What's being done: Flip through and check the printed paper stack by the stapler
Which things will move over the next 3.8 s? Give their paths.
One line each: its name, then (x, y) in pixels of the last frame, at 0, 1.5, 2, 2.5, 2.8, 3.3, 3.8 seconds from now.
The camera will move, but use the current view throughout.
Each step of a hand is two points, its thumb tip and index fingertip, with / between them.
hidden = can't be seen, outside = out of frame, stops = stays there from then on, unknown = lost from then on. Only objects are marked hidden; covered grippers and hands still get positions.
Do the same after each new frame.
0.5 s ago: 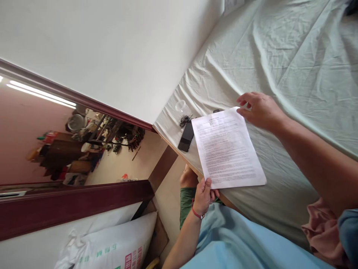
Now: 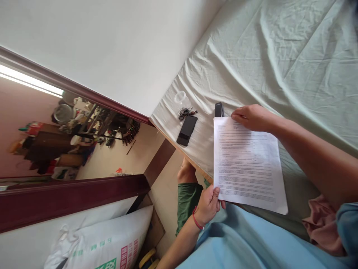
stack of printed white papers: (248, 162) (255, 171) (248, 171) (247, 167) (252, 165) (250, 165) (254, 167)
left hand: (220, 187)/(222, 197) (224, 140)/(226, 148) (224, 138)/(224, 141) (224, 134)/(222, 138) (223, 137)/(222, 142) (210, 132)/(221, 119) (214, 132)/(224, 122)
right hand: (233, 117)/(234, 123) (225, 124)/(226, 131) (229, 124)/(228, 129) (234, 121)/(232, 126) stops

